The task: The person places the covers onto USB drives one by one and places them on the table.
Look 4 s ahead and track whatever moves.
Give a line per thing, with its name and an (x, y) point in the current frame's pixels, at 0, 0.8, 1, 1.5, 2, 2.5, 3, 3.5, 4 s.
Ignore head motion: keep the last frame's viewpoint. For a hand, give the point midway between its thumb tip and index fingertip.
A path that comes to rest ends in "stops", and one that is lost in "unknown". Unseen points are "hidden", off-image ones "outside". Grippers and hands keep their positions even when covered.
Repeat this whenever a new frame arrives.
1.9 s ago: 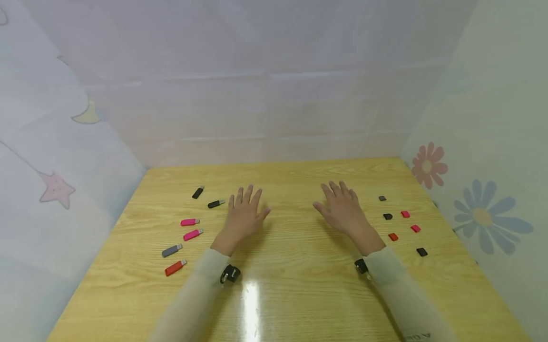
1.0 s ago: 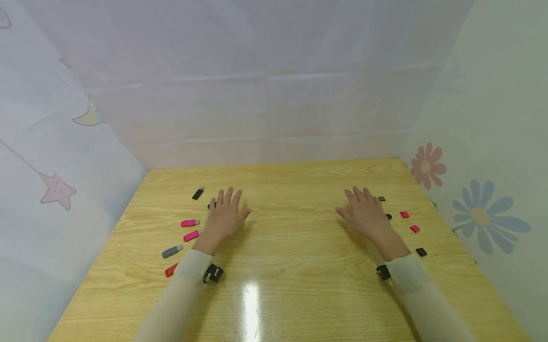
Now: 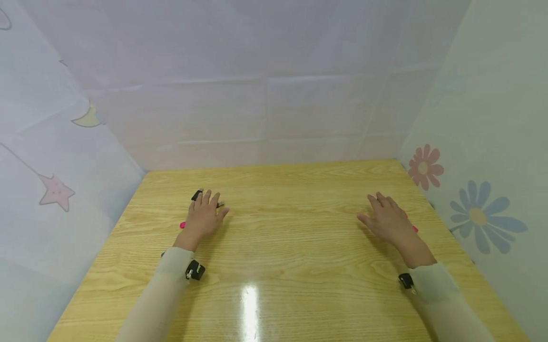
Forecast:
black USB drive: (219, 205) (219, 205) (219, 205) (219, 205) (219, 205) (218, 202) (217, 203) (225, 202) (236, 209)
black USB cap: (385, 217) (385, 217) (385, 217) (385, 217) (385, 217) (385, 217) (385, 215) (375, 211) (364, 214)
left hand: (227, 201) (221, 205) (221, 205) (218, 208) (220, 208) (221, 210) (221, 210) (231, 208) (242, 212)
right hand: (370, 206) (384, 213) (385, 214) (390, 217) (391, 218) (391, 219) (391, 219) (379, 217) (368, 216)

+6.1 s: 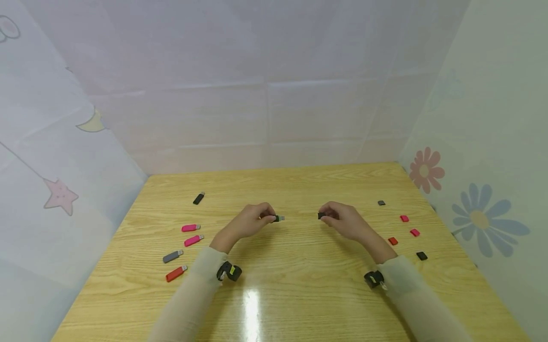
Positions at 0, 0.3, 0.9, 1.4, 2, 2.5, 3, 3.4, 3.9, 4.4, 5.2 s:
black USB drive: (276, 219) (279, 219) (284, 220) (287, 220) stops
black USB cap: (321, 216) (316, 216) (310, 216) (304, 217) (302, 219) stops
left hand: (281, 219) (284, 221) (288, 220) (292, 221) stops
right hand: (326, 217) (321, 218) (315, 218) (309, 219) (307, 221) stops

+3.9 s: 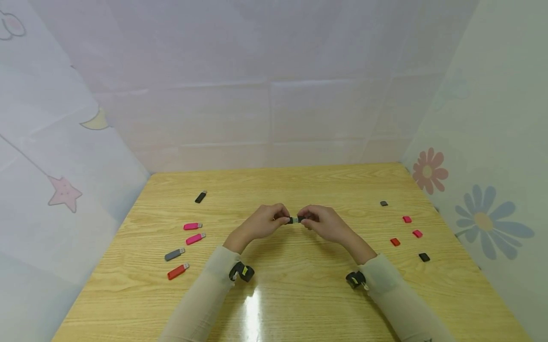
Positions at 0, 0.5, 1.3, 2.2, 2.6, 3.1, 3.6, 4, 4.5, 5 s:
left hand: (295, 221) (296, 221) (296, 221) (298, 221) (299, 221) (298, 222) (298, 223) (298, 227) (297, 230) (297, 233)
right hand: (305, 220) (305, 221) (305, 221) (303, 221) (303, 222) (302, 223) (301, 228) (302, 229) stops

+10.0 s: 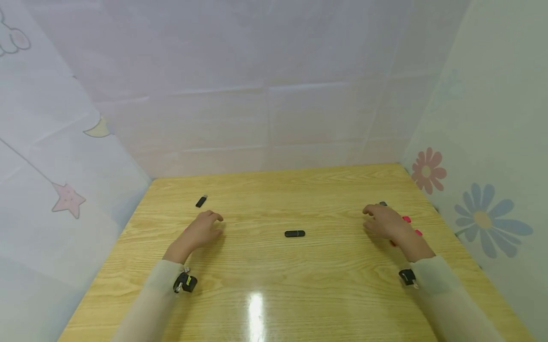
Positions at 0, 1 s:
left hand: (228, 227) (211, 225)
right hand: (371, 219) (394, 218)

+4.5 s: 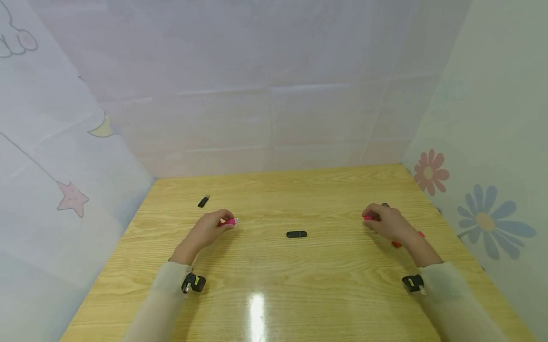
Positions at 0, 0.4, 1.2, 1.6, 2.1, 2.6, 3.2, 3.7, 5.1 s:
pink USB drive: hidden (240, 222) (258, 222) (268, 221) (274, 221) (280, 220) (286, 219) stops
pink USB cap: hidden (359, 218) (341, 220) (330, 219) (323, 219) (314, 218) (308, 218) (303, 217) (300, 216)

